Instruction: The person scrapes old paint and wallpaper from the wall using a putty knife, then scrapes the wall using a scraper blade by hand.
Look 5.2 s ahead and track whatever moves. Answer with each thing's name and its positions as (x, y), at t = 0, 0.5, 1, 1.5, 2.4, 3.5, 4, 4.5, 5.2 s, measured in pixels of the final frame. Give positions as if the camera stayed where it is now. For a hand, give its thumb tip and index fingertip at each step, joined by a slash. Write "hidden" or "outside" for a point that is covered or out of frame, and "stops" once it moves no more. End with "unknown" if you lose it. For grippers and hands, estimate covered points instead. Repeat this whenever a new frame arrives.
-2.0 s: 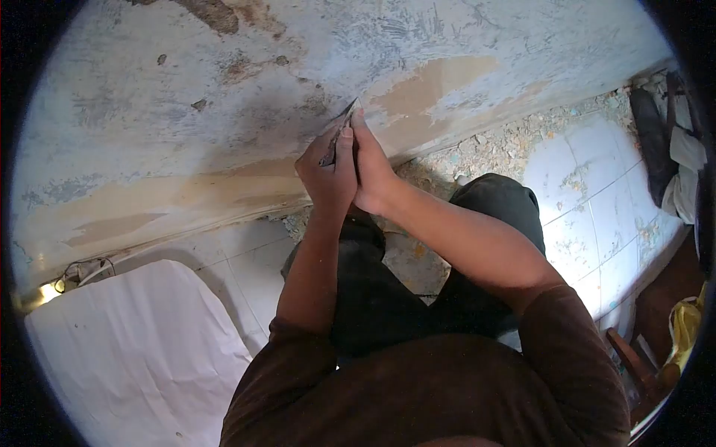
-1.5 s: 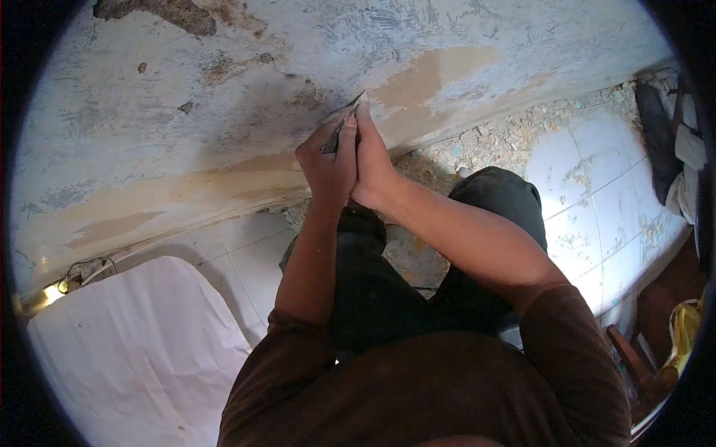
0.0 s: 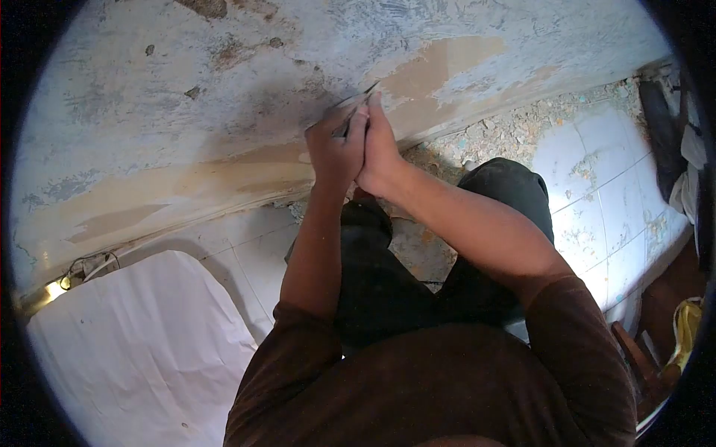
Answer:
thin metal scraper blade: (357, 102) (361, 99) (358, 100) (369, 89) (374, 85) (384, 78) (392, 74) (402, 70) (394, 75)
left hand: (358, 108)/(357, 102) (361, 107)/(360, 100) (364, 110)/(358, 102) (366, 106)/(364, 94) (369, 107)/(370, 88) (374, 99)/(375, 85) (392, 91)/(391, 75) (397, 91)/(395, 74) (392, 97)/(389, 80)
right hand: (376, 94)/(337, 104) (378, 92)/(337, 103) (377, 91)/(336, 102) (386, 88)/(349, 98) (348, 123)/(384, 87) (355, 117)/(392, 81) (368, 109)/(405, 73) (379, 103)/(411, 73) (375, 106)/(408, 76)

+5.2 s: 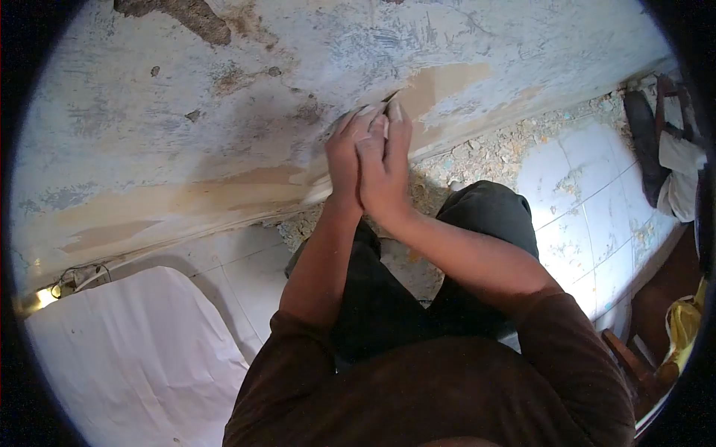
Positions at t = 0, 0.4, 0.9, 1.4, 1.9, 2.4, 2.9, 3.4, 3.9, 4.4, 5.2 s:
left hand: (381, 124)/(379, 107) (379, 125)/(377, 111) (373, 129)/(373, 114) stops
right hand: (365, 133)/(397, 103) (356, 140)/(390, 107) (357, 138)/(389, 108) (356, 141)/(389, 108) (349, 145)/(384, 109) (349, 144)/(383, 108) (354, 140)/(389, 108) (353, 143)/(384, 110) (352, 144)/(386, 111) (354, 140)/(387, 111) (357, 139)/(388, 106)

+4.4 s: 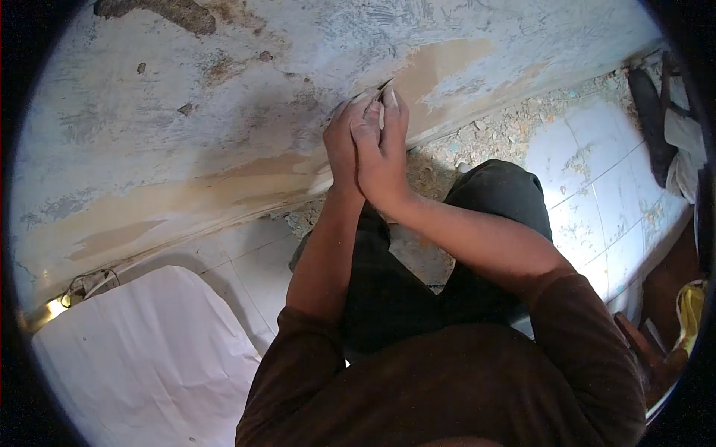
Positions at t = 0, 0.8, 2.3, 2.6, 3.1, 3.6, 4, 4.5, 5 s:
right hand: (355, 123)/(388, 92) (359, 122)/(389, 86) (357, 124)/(391, 87) (359, 124)/(393, 87) (372, 113)/(402, 83) (364, 120)/(394, 88) (368, 116)/(396, 89) (362, 120)/(390, 89) (364, 120)/(390, 92)

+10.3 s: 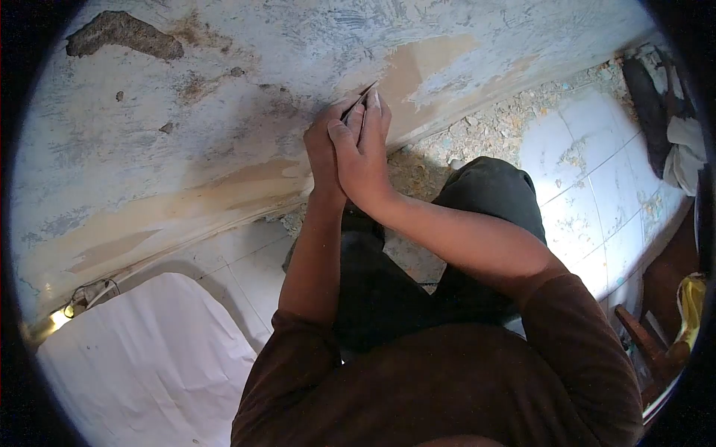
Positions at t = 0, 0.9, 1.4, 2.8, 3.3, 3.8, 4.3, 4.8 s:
thin metal scraper blade: (359, 98) (360, 98) (359, 98) (360, 97) (360, 97) (360, 97) (354, 99) (343, 103)
left hand: (359, 111)/(354, 101) (358, 111)/(352, 101) (357, 111)/(353, 101) (359, 110)/(352, 102) (358, 110)/(351, 103) (358, 110)/(352, 100) (351, 115)/(345, 104) (337, 114)/(333, 104)
right hand: (334, 125)/(375, 92) (334, 125)/(375, 92) (335, 124)/(375, 92) (334, 123)/(374, 91) (334, 124)/(374, 91) (335, 124)/(373, 90) (327, 130)/(358, 98) (319, 139)/(351, 99)

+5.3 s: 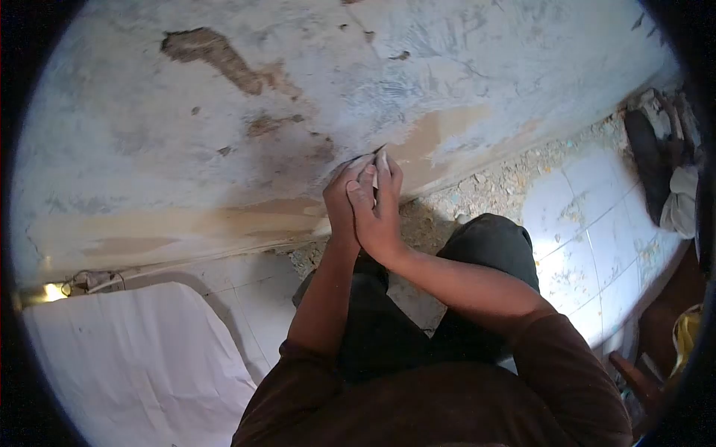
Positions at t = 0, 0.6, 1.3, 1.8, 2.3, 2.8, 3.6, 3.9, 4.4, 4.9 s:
thin metal scraper blade: (373, 155) (378, 157) (372, 155) (380, 154) (381, 155) (369, 158) (360, 161) (361, 161) (361, 160) (354, 165)
left hand: (368, 169)/(367, 160) (374, 171)/(373, 158) (371, 172)/(369, 155) (376, 169)/(375, 154) (377, 170)/(377, 156) (371, 172)/(369, 160) (361, 176)/(358, 163) (360, 176)/(360, 164) (365, 176)/(363, 161) (355, 180)/(355, 166)
right hand: (357, 184)/(379, 153) (365, 181)/(384, 154) (364, 183)/(382, 153) (373, 177)/(387, 152) (371, 177)/(385, 154) (362, 183)/(378, 156) (352, 191)/(366, 161) (351, 192)/(366, 163) (349, 193)/(376, 158) (333, 206)/(368, 163)

